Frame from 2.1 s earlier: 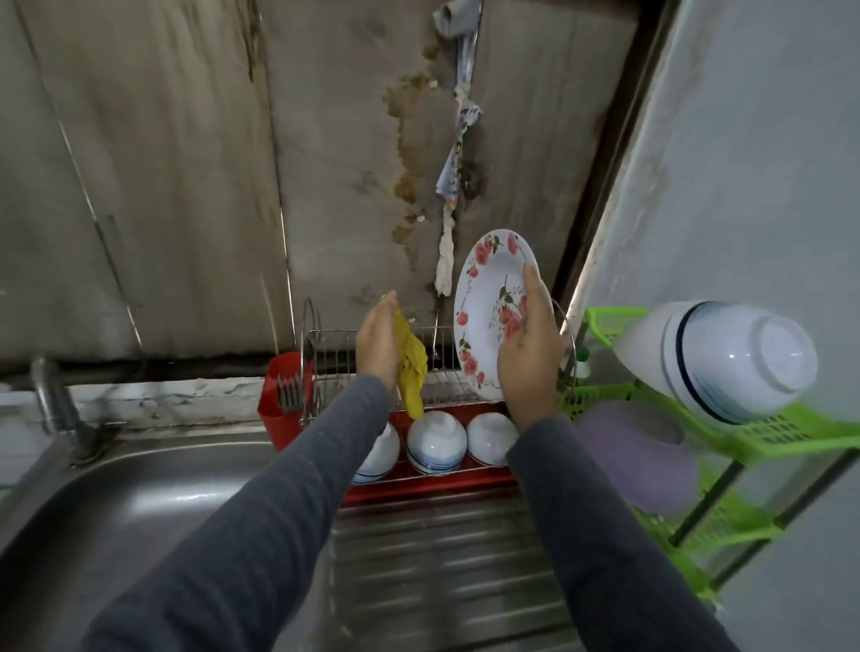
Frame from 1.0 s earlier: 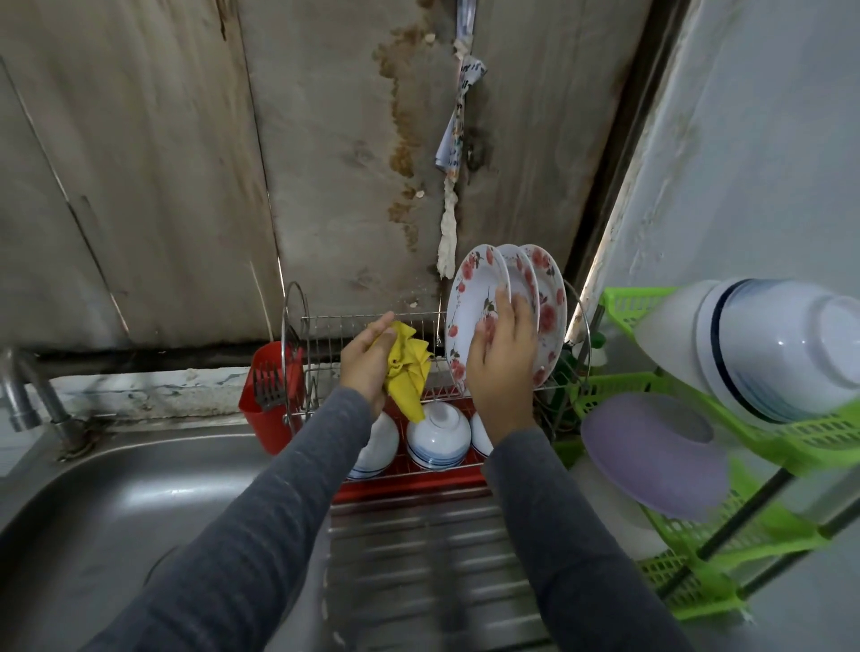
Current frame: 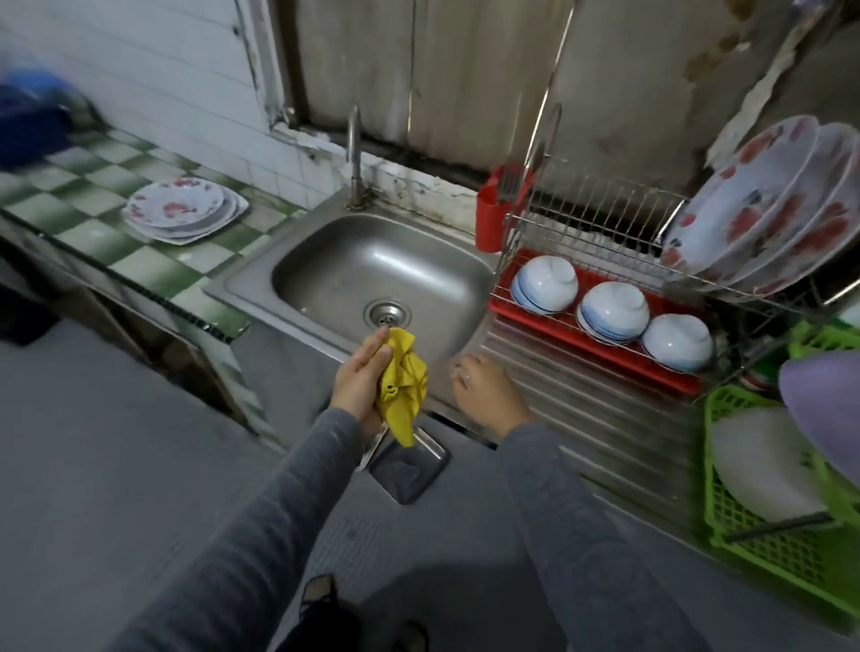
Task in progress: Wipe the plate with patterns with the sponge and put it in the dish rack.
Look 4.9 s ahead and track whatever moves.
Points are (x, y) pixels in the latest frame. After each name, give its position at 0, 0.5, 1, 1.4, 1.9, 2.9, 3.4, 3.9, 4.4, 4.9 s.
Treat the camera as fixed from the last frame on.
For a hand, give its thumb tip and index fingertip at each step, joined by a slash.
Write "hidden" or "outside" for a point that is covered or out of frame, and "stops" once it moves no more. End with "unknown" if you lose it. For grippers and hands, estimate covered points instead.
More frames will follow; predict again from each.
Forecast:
yellow sponge cloth: (402, 384) (175, 350) (55, 296) (74, 240) (94, 213) (97, 187) (102, 183) (108, 180) (106, 172) (104, 172)
white deep plate with red roses: (176, 203) (176, 203) (176, 203) (176, 203) (176, 203) (175, 204) (180, 207) (196, 213) stops
left hand: (392, 356)/(390, 335) (159, 325)/(159, 309) (39, 270)/(36, 252) (70, 217)/(65, 205) (91, 195)/(90, 183) (102, 173)/(112, 168) (104, 166)/(114, 162) (109, 161)/(120, 158) (109, 154)/(120, 151) (107, 152)/(119, 151)
right hand: (457, 374)/(459, 374) (240, 338)/(251, 341) (139, 281)/(148, 285) (151, 232)/(159, 234) (172, 212)/(183, 211) (176, 223)/(193, 219) (190, 225)/(204, 218) (208, 227)/(222, 221) stops

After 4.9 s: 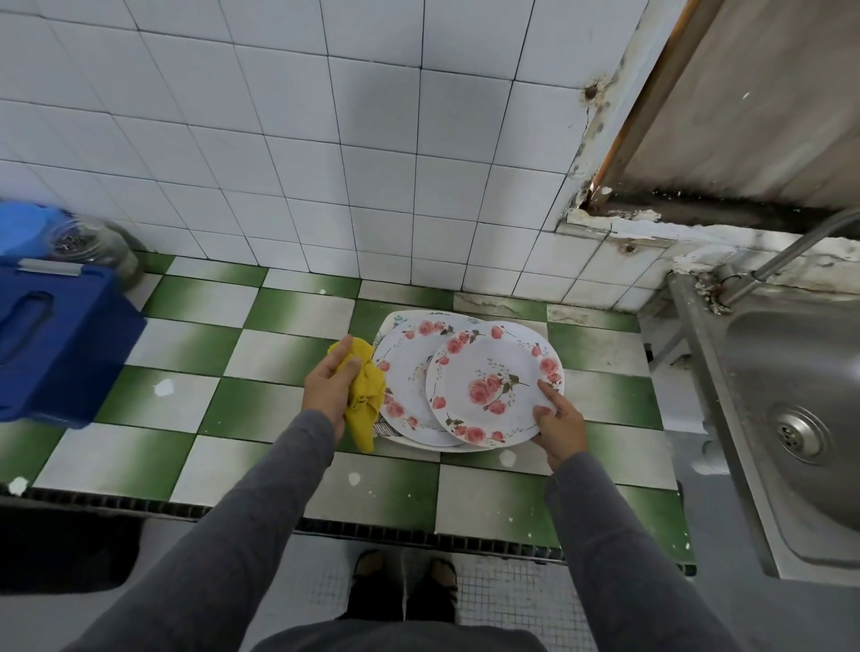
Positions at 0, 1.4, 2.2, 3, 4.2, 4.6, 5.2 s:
yellow sponge cloth: (363, 391) (550, 356) (789, 424) (740, 403) (563, 309) (462, 259) (423, 265)
white deep plate with red roses: (494, 384) (699, 380) outside outside (555, 310) (477, 314) (417, 308)
left hand: (358, 360)/(351, 341) (564, 324)/(565, 300) (829, 398)/(836, 368) (774, 374)/(771, 343) (598, 319)/(607, 266) (504, 269)/(479, 226) (468, 286)/(442, 239)
right hand: (537, 409)/(537, 386) (729, 445)/(750, 420) outside outside (608, 357)/(631, 315) (540, 346)/(552, 296) (483, 336)/(483, 279)

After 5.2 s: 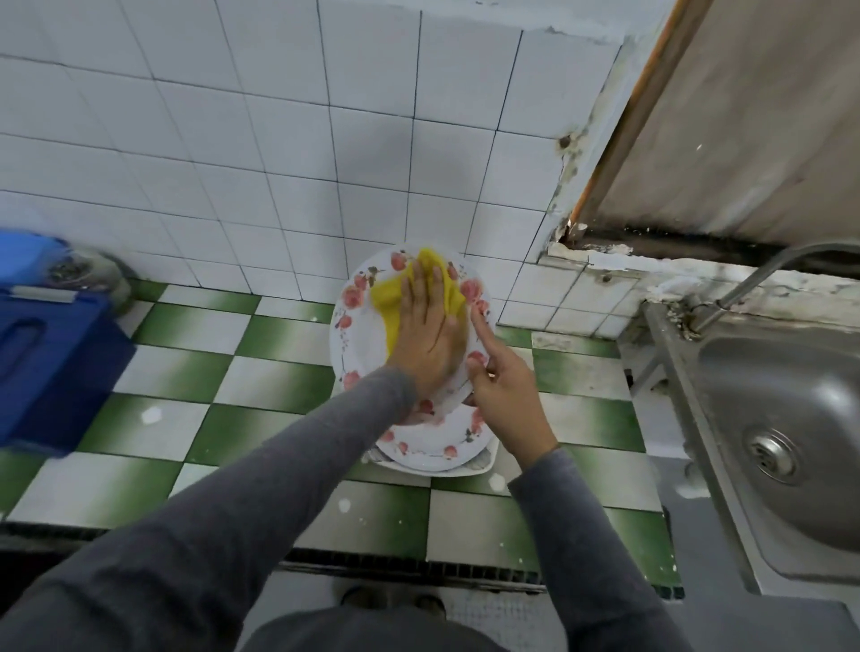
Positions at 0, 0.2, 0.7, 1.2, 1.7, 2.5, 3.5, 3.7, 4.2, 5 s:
yellow sponge cloth: (415, 293) (406, 292) (383, 287) (407, 282) (425, 326) (401, 345) (410, 330) (422, 340) (413, 313) (329, 293)
white deep plate with red roses: (410, 333) (399, 337) (390, 343) (393, 326) (417, 310) (412, 328) (413, 318) (419, 305) (442, 318) (449, 311)
left hand: (458, 313)/(433, 269) (437, 311)/(418, 265) (411, 293)/(392, 255) (443, 301)/(429, 254) (444, 345)/(441, 301) (418, 360)/(408, 319) (431, 350)/(429, 307) (448, 374)/(443, 308) (424, 321)/(443, 279) (342, 281)/(315, 257)
right hand: (473, 359)/(472, 307) (467, 362)/(466, 308) (457, 367)/(458, 312) (464, 349)/(461, 290) (479, 335)/(481, 285) (474, 346)/(475, 299) (474, 336)/(476, 289) (483, 323)/(491, 276) (484, 296)/(494, 275) (525, 314)/(522, 281)

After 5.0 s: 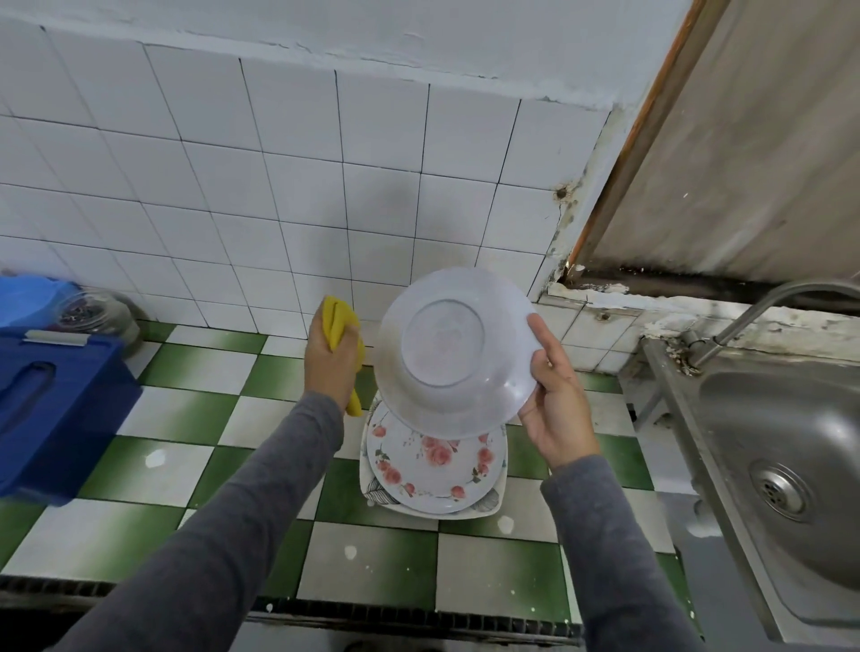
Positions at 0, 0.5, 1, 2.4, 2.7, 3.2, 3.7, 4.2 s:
yellow sponge cloth: (340, 336) (437, 293) (435, 288) (424, 296) (385, 316) (430, 350) (413, 345) (367, 364)
white deep plate with red roses: (457, 352) (443, 364) (441, 362) (435, 362) (443, 356) (455, 337) (449, 358) (462, 369)
left hand: (353, 325)/(327, 301) (441, 292)/(438, 269) (445, 300)/(440, 267) (429, 298)/(433, 272) (390, 304)/(393, 283) (460, 392)/(453, 326) (422, 351)/(440, 312) (399, 337)/(382, 299)
right hand: (531, 355)/(527, 323) (466, 328)/(465, 289) (468, 325)/(463, 290) (469, 322)/(461, 289) (504, 318)/(494, 285) (518, 324)/(530, 296) (501, 319)/(512, 302) (519, 383)/(531, 347)

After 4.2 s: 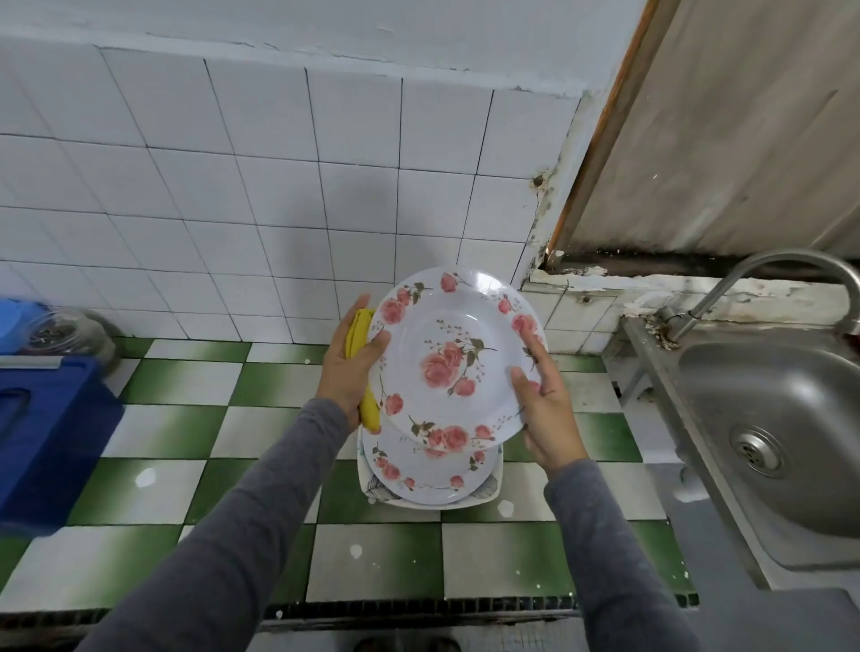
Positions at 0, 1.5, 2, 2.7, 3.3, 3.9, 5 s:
yellow sponge cloth: (360, 363) outside outside outside outside outside outside
white deep plate with red roses: (454, 360) outside outside outside outside outside outside
left hand: (390, 334)/(371, 297) outside outside outside outside outside outside
right hand: (511, 370)/(520, 333) outside outside outside outside outside outside

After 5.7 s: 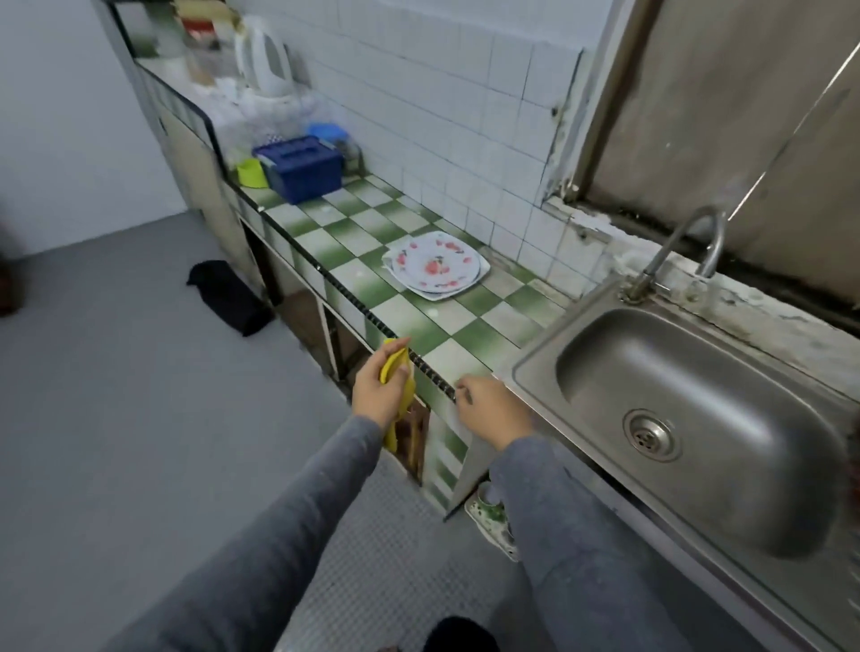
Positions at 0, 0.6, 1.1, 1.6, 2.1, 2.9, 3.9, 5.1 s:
yellow sponge cloth: (399, 383) (371, 282) (384, 245) (383, 234) (382, 233) (387, 228) (391, 216) (434, 152)
white flat plate with red roses: (437, 262) (437, 262) (437, 262) (437, 262) (431, 263) (440, 263) (435, 232) (400, 158)
left hand: (403, 370)/(411, 343) (374, 269)/(379, 250) (388, 235)/(394, 224) (389, 229)/(398, 217) (389, 227)/(398, 218) (393, 221)/(402, 211) (397, 204)/(405, 194) (440, 143)/(455, 144)
right hand: (464, 389)/(461, 392) (427, 291)/(429, 292) (434, 278)/(439, 280) (431, 280)/(442, 286) (429, 281)/(449, 284) (442, 286)/(462, 278) (461, 229)/(469, 219) (428, 144)/(439, 132)

